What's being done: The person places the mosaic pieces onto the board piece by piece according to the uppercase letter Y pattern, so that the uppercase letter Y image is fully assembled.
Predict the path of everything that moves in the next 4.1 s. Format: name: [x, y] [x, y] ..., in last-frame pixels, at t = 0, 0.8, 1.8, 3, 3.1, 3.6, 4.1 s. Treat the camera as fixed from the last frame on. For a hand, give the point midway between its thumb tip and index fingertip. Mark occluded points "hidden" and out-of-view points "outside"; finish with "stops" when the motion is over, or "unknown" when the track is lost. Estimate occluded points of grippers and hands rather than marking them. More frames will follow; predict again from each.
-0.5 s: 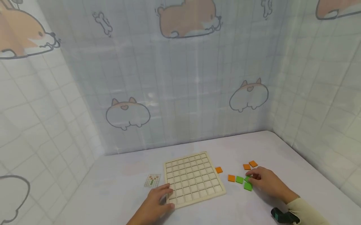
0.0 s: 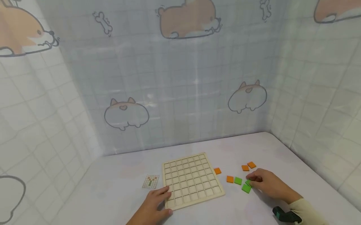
green square mosaic tile: [249, 182] [251, 181] [249, 177] [241, 171] [238, 170] [222, 171] [211, 175]
right hand: [244, 183] [248, 183] [245, 178] [237, 171] [234, 171] [218, 172] [206, 176]

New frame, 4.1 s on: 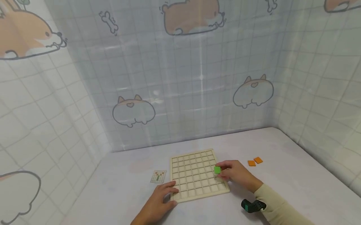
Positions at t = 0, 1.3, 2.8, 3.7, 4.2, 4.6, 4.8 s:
green square mosaic tile: [217, 170] [202, 174] [198, 183] stops
right hand: [212, 172] [196, 175] [193, 184] stops

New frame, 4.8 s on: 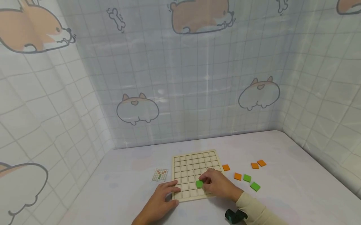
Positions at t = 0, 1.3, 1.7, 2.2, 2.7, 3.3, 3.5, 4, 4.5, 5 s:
right hand: [196, 185] [205, 175] [220, 172] [236, 169] [244, 172] [249, 182] [250, 184] stops

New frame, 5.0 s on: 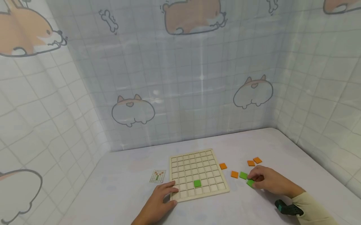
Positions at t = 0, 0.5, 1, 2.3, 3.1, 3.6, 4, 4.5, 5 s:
green square mosaic tile: [250, 183] [251, 183] [249, 178] [230, 171] [214, 171] [209, 170] [204, 170] [199, 170] [199, 171]
right hand: [246, 184] [247, 185] [245, 181] [224, 171] [208, 173] [203, 172] [199, 172] [194, 172] [193, 173]

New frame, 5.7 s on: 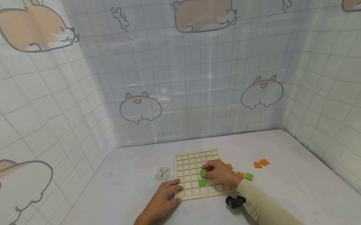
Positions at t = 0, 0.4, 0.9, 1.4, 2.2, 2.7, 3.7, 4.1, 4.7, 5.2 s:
right hand: [198, 174] [198, 175] [198, 176] [197, 176] [197, 176] [197, 177] [214, 171] [226, 168] [240, 164] [242, 171]

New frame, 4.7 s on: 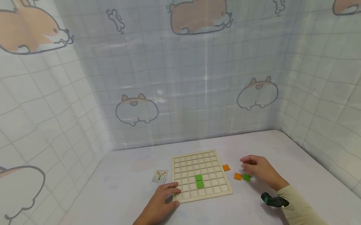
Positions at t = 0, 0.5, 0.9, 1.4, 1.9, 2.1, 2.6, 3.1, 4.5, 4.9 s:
green square mosaic tile: [246, 178] [246, 178] [246, 178] [245, 177] [245, 177] [246, 177] [246, 176] [244, 173] [227, 167] [221, 166]
right hand: [237, 165] [239, 172] [240, 177] [240, 178] [240, 178] [240, 178] [241, 178] [239, 173] [223, 167] [216, 166]

